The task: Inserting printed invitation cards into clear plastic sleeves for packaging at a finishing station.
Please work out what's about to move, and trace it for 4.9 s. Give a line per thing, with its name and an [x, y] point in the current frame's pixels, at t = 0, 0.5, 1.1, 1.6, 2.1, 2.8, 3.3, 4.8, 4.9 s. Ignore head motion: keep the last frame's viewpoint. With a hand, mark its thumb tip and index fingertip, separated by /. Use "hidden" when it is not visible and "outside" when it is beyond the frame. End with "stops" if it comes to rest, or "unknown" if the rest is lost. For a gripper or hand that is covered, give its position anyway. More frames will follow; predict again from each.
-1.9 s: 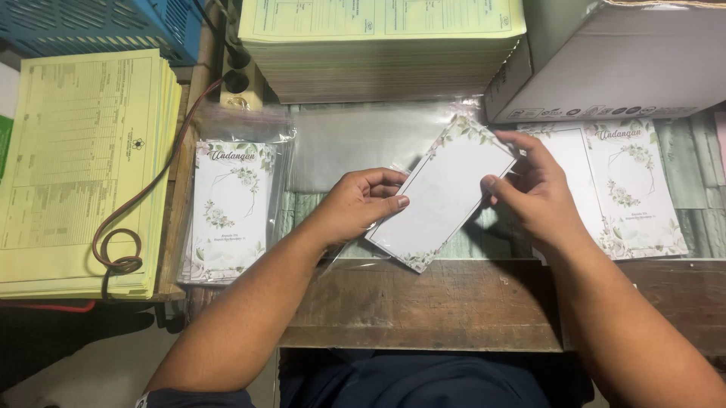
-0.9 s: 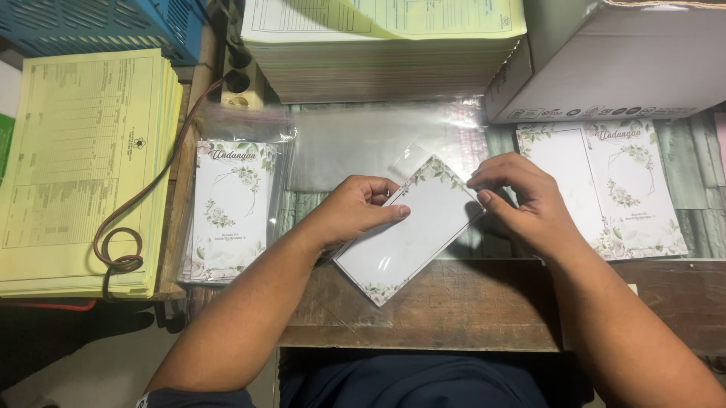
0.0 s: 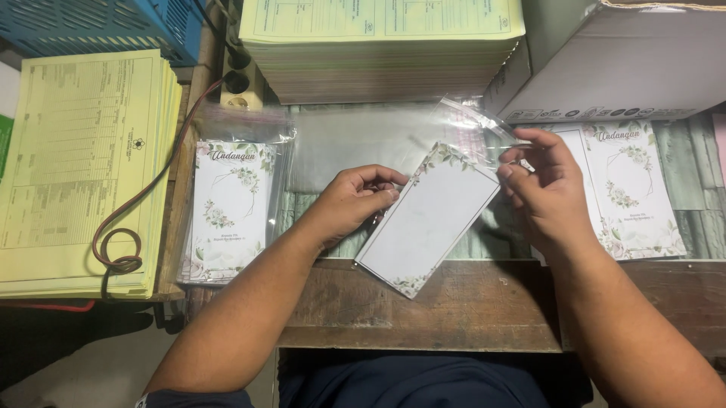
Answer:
floral invitation card: [428, 220] [432, 185] [446, 171] [444, 191] [445, 188] [441, 190] [443, 186] [430, 235] [429, 236]
clear plastic sleeve: [436, 204] [432, 166] [446, 154] [449, 173] [448, 169] [441, 171] [444, 166] [427, 218] [427, 219]
left hand: [395, 197]/[403, 181] [402, 191]/[402, 158] [408, 206]/[405, 190] [396, 215]/[396, 199] [403, 199]/[401, 191] [404, 195]/[400, 190] [401, 197]/[400, 187] [386, 168]/[377, 152] [390, 172]/[378, 152]
right hand: [500, 172]/[518, 135] [469, 199]/[474, 154] [479, 188]/[479, 153] [468, 194]/[469, 161] [480, 184]/[484, 172] [479, 185]/[486, 164] [482, 182]/[486, 164] [466, 220]/[467, 204] [465, 223]/[464, 207]

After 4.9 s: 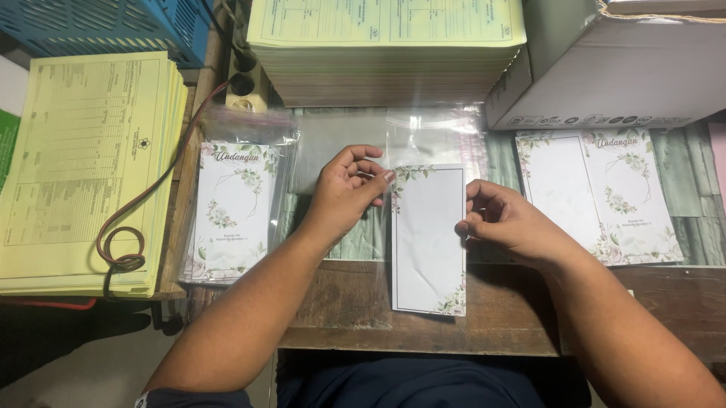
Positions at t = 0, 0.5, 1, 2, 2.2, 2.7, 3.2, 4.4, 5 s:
floral invitation card: [429, 239] [431, 222] [437, 214] [427, 237] [435, 238] [441, 239] [446, 233] [434, 227] [433, 225]
clear plastic sleeve: [427, 222] [433, 202] [440, 195] [433, 217] [440, 221] [443, 222] [448, 215] [435, 209] [436, 207]
left hand: [391, 175]/[379, 156] [373, 162]/[379, 156] [402, 190]/[399, 177] [412, 216]/[408, 192] [420, 222]/[416, 198] [425, 224]/[418, 200] [414, 193]/[421, 194] [409, 192]/[402, 190] [403, 193]/[402, 150]
right hand: [464, 227]/[463, 210] [467, 214]/[470, 198] [472, 210]/[476, 196] [456, 213]/[456, 186] [439, 211]/[451, 171] [440, 208]/[469, 152] [445, 202]/[475, 150] [455, 197]/[468, 177] [458, 198]/[468, 176]

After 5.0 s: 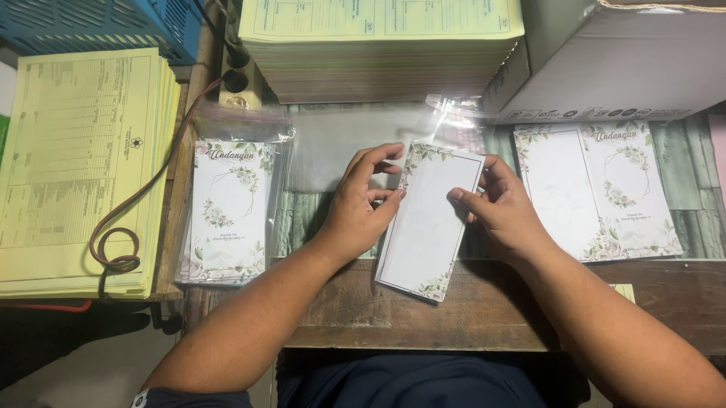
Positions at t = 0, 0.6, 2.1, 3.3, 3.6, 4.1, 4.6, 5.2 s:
floral invitation card: [430, 222] [435, 217] [219, 212] [226, 209] stops
clear plastic sleeve: [433, 204] [437, 199] [223, 202] [228, 197] stops
floral invitation card: [593, 192] [593, 192] [593, 192] [593, 192] [604, 192] [622, 192] [631, 195] [616, 193]
left hand: [400, 190]/[398, 147] [406, 197]/[399, 165] [256, 214]/[252, 187] [419, 225]/[423, 203] [412, 217]/[411, 210] [413, 217]/[410, 215] [413, 221]/[410, 219] [415, 227]/[413, 223]
right hand: [455, 194]/[465, 172] [465, 190]/[472, 169] [461, 202]/[451, 186] [525, 194]/[542, 176] [563, 183]/[563, 153] [584, 180]/[580, 158] [614, 182]/[608, 160] [519, 183]/[549, 155]

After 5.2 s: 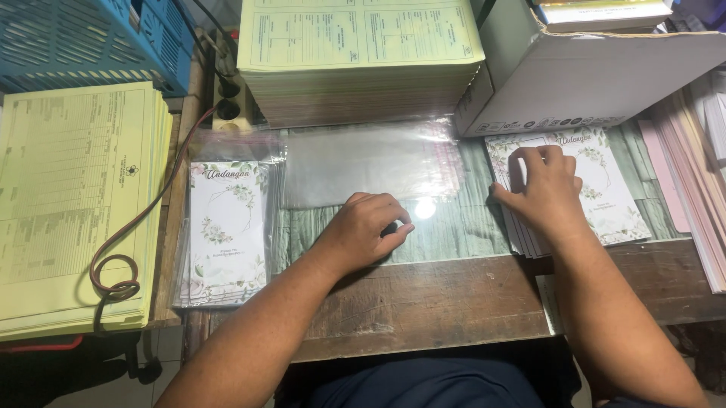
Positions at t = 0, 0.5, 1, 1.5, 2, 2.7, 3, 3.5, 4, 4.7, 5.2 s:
floral invitation card: [572, 189] [572, 189] [572, 189] [587, 184] [584, 186] [584, 186] [587, 185] [592, 182] [553, 192] [438, 226] [417, 237]
left hand: [410, 229]/[407, 227] [409, 228]/[407, 225] [408, 227]/[404, 226] [407, 227]/[403, 225] [408, 225]/[405, 226] [408, 227]/[406, 225] [408, 227]/[405, 225] [408, 227]/[405, 228] [384, 215]/[371, 150] [401, 237]/[399, 209] [391, 206]/[390, 171]
right hand: [495, 185]/[518, 159] [511, 180]/[524, 159] [522, 185]/[537, 178] [555, 177]/[547, 171] [583, 181]/[589, 160] [513, 196]/[533, 167] [543, 178]/[539, 164] [548, 176]/[563, 154] [621, 201]/[633, 157] [482, 198]/[469, 179] [430, 258]/[418, 237]

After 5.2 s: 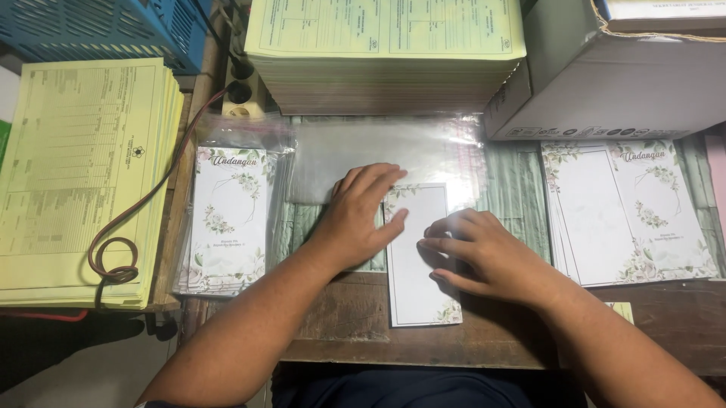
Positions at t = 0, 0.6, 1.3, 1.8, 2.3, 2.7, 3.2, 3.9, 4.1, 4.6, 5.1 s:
floral invitation card: [422, 255] [412, 263] [414, 255] [411, 256] [410, 257] [415, 258] [416, 258] [414, 268] [412, 288] [437, 332] [435, 329]
left hand: [400, 214]/[403, 176] [417, 276]/[425, 213] [425, 301]/[427, 202] [420, 310]/[422, 192] [421, 311]/[421, 192] [420, 311]/[421, 193] [418, 234]/[397, 183] [407, 214]/[403, 195] [407, 215]/[405, 199] [395, 206]/[402, 181] [403, 202]/[410, 196]
right hand: [436, 274]/[426, 249] [432, 276]/[422, 252] [424, 327]/[435, 245] [424, 334]/[428, 250] [424, 375]/[426, 280] [426, 337]/[431, 257] [432, 229]/[438, 189] [452, 244]/[463, 182] [429, 275]/[421, 217] [433, 309]/[413, 279] [431, 314]/[428, 304]

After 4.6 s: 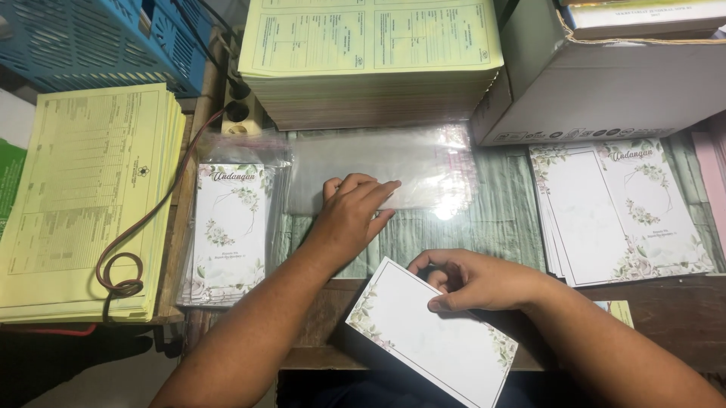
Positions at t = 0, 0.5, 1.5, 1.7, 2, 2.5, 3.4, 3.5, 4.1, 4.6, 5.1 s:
floral invitation card: [432, 333] [431, 330] [441, 272] [444, 287] [461, 315] [480, 293] [503, 160] [496, 163] [454, 200] [441, 225] [416, 245]
clear plastic sleeve: [380, 170] [381, 180] [393, 178] [391, 191] [380, 203] [370, 241] [375, 279] [375, 279] [374, 280] [379, 279] [393, 265]
left hand: [390, 212]/[395, 189] [395, 208]/[402, 202] [350, 187]/[351, 185] [356, 182]/[358, 186] [368, 186]/[369, 179] [372, 190]/[377, 183] [405, 235]/[405, 212] [405, 233]/[407, 214] [401, 224]/[400, 207] [396, 235]/[397, 202] [397, 234]/[394, 197]
right hand: [430, 312]/[410, 284] [427, 317]/[424, 307] [454, 243]/[448, 243] [452, 265]/[448, 267] [457, 288]/[452, 288] [477, 268]/[473, 269] [512, 183]/[535, 183] [509, 185]/[531, 184] [489, 199]/[522, 150] [492, 196]/[495, 178] [473, 217]/[469, 200]

